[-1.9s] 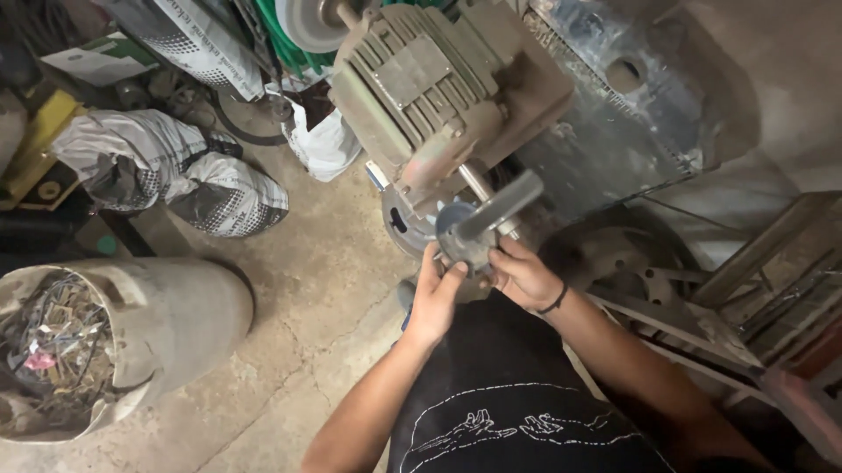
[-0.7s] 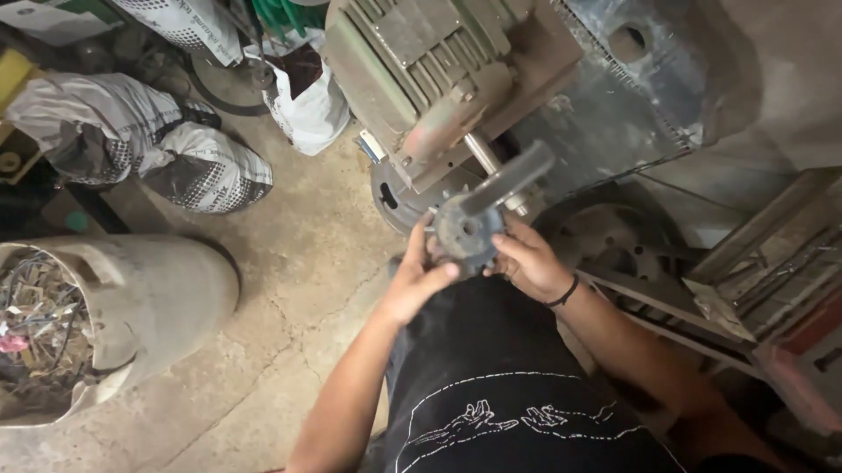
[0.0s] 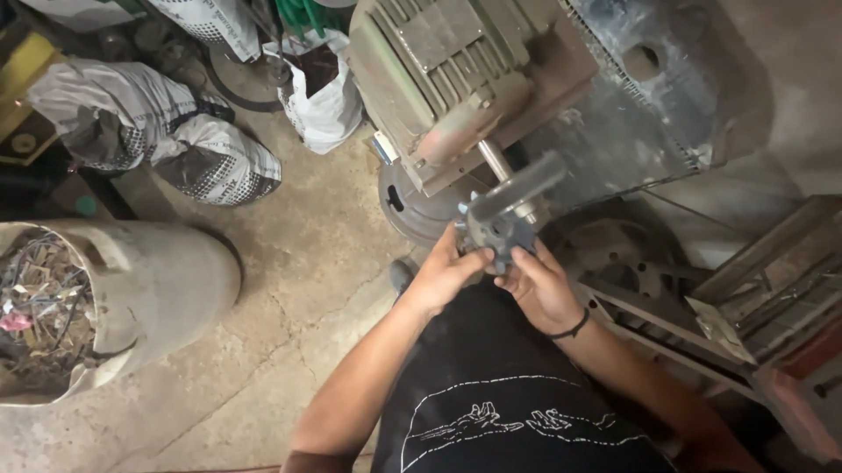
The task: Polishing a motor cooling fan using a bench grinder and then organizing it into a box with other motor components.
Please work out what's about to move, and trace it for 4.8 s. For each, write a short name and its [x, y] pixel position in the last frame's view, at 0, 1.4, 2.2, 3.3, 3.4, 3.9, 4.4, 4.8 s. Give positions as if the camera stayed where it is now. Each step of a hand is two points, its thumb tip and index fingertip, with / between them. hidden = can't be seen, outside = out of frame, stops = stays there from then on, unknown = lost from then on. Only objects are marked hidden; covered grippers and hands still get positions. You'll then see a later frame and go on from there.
blue-gray motor cooling fan: [497, 231] [479, 253] [473, 220] [479, 227] [485, 228] [472, 220] [451, 240] [477, 218]
left hand: [494, 250]/[484, 230] [462, 260]/[467, 236] [502, 246]/[447, 195] [484, 256]/[463, 217] [486, 254]/[470, 223] [460, 242]/[450, 214] [427, 207]/[430, 209] [458, 190]/[462, 202]
right hand: [516, 248]/[508, 239] [499, 286]/[505, 285] [501, 221]/[495, 220] [499, 239]/[492, 232] [508, 243]/[498, 240] [485, 245]/[491, 238] [473, 268]/[468, 277] [490, 241]/[469, 254]

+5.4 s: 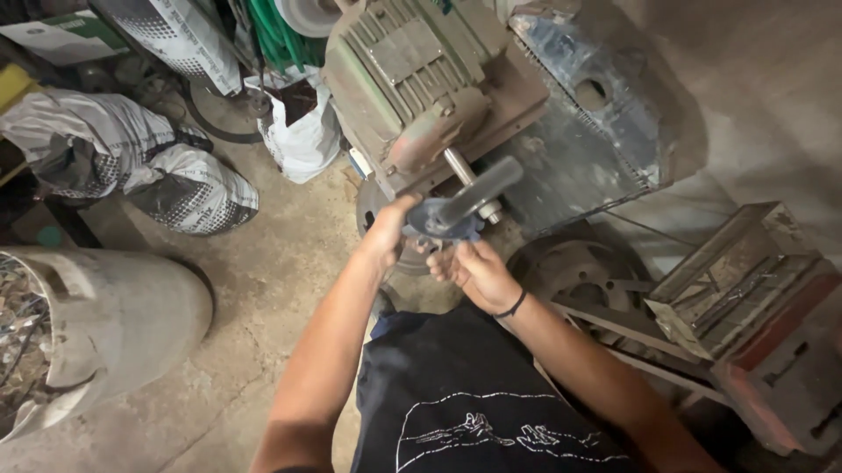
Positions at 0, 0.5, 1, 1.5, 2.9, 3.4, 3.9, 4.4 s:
blue-gray motor cooling fan: [441, 222] [431, 249] [444, 243] [446, 228] [460, 222] [445, 237] [463, 228] [461, 227]
left hand: [424, 194]/[422, 201] [422, 214]/[426, 212] [452, 260]/[418, 221] [461, 242]/[420, 215] [473, 258]/[448, 207] [438, 257]/[412, 213] [475, 253]/[441, 204] [461, 259]/[449, 214]
right hand: [460, 241]/[436, 256] [444, 284]/[432, 284] [456, 268]/[455, 258] [466, 246]/[463, 246] [480, 238]/[475, 239] [471, 242]/[466, 246] [475, 246]/[460, 255] [468, 251]/[448, 253]

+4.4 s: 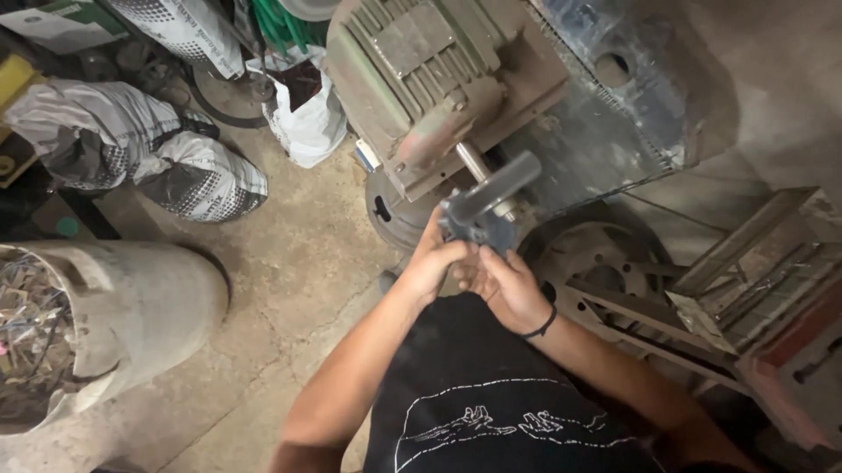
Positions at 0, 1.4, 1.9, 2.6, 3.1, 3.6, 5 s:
blue-gray motor cooling fan: [478, 223] [424, 278] [279, 356] outside [53, 446] [181, 458] [391, 257]
left hand: [477, 258]/[464, 209] [413, 306]/[387, 270] [257, 378]/[266, 353] outside outside [167, 451]/[193, 448] [394, 248]/[401, 231]
right hand: [484, 247]/[463, 250] [454, 279]/[455, 263] [359, 282]/[355, 276] [385, 145]/[380, 131] [106, 374]/[113, 375] outside/[160, 467] [405, 268]/[413, 259]

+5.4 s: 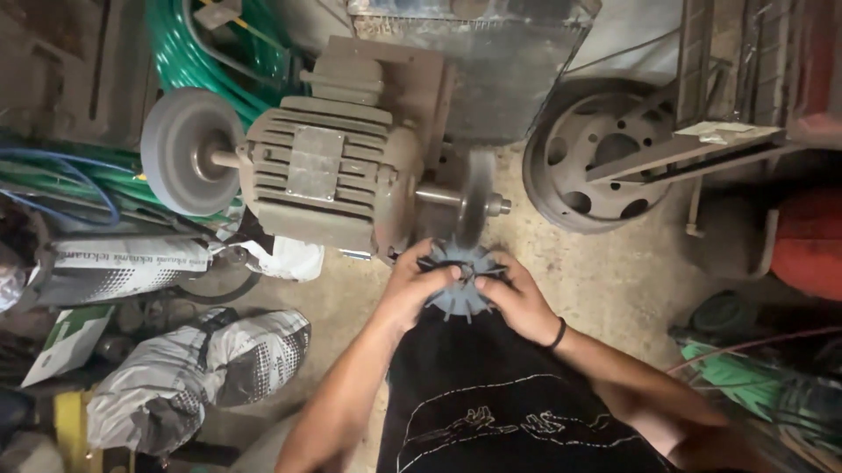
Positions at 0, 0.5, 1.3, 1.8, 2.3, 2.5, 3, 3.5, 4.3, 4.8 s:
blue-gray motor cooling fan: [462, 280] [464, 290] [460, 256] [452, 291] [453, 269] [455, 255] [458, 295] [462, 281] [459, 294] [460, 269]
left hand: [462, 272]/[455, 255] [462, 294]/[451, 270] [463, 250]/[448, 238] [449, 300]/[431, 280] [454, 270]/[434, 258] [456, 248]/[437, 241] [458, 308]/[438, 252] [461, 281]/[436, 256] [452, 303]/[436, 254] [458, 272]/[423, 241]
right hand: [477, 275]/[480, 260] [474, 290]/[481, 272] [476, 246]/[472, 237] [471, 290]/[462, 278] [470, 272]/[467, 266] [472, 253]/[469, 243] [466, 298]/[460, 267] [473, 280]/[486, 280] [478, 300]/[473, 283] [475, 256]/[477, 259]

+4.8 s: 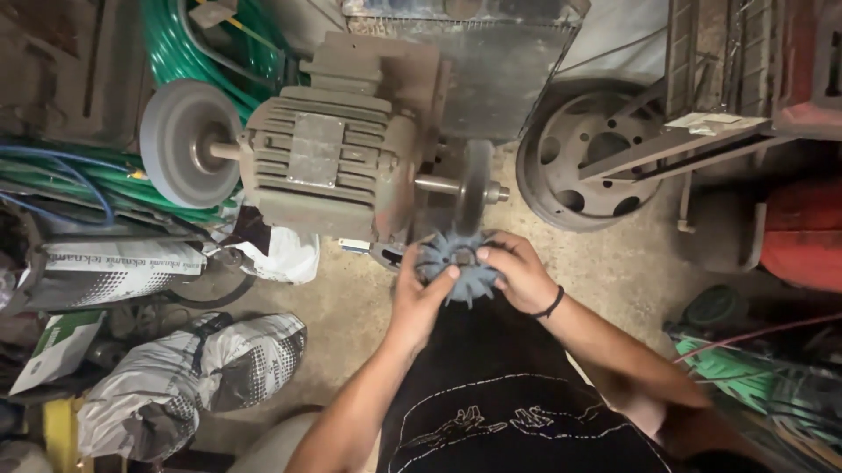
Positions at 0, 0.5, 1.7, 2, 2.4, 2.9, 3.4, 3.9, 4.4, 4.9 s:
blue-gray motor cooling fan: [460, 264] [462, 294] [459, 268] [457, 287] [459, 272] [454, 274] [465, 287] [459, 257] [463, 286] [466, 274]
left hand: [459, 266]/[423, 238] [458, 297]/[440, 246] [454, 262]/[432, 243] [453, 289]/[422, 253] [459, 276]/[425, 243] [451, 277]/[420, 245] [461, 281]/[443, 252] [439, 233]/[434, 226] [450, 272]/[449, 256] [439, 260]/[442, 253]
right hand: [475, 251]/[477, 254] [471, 288]/[471, 284] [466, 269]/[470, 260] [470, 300]/[466, 270] [470, 275]/[483, 275] [471, 276]/[477, 270] [479, 293]/[480, 293] [469, 244]/[467, 239] [473, 283]/[478, 282] [481, 271]/[483, 272]

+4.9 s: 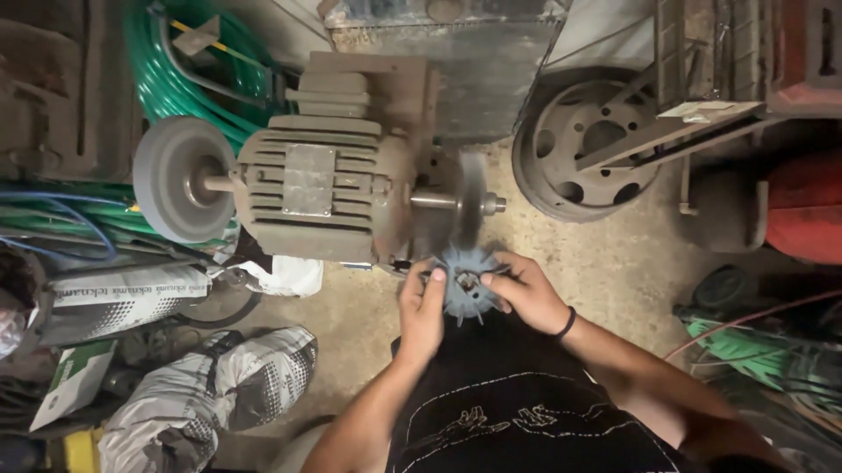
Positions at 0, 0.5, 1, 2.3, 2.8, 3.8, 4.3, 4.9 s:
blue-gray motor cooling fan: [467, 282] [466, 276] [467, 289] [471, 280] [468, 281] [466, 264] [385, 312] [363, 457]
left hand: [438, 271]/[441, 262] [437, 260]/[438, 258] [451, 277]/[444, 266] [452, 279]/[446, 255] [450, 279]/[441, 252] [455, 253]/[450, 241] [358, 333]/[353, 317] outside/[353, 472]
right hand: [481, 278]/[484, 278] [476, 267]/[477, 264] [480, 285]/[482, 279] [491, 288]/[491, 293] [483, 288]/[487, 291] [480, 248]/[479, 250] [415, 295]/[404, 269] [364, 232]/[356, 243]

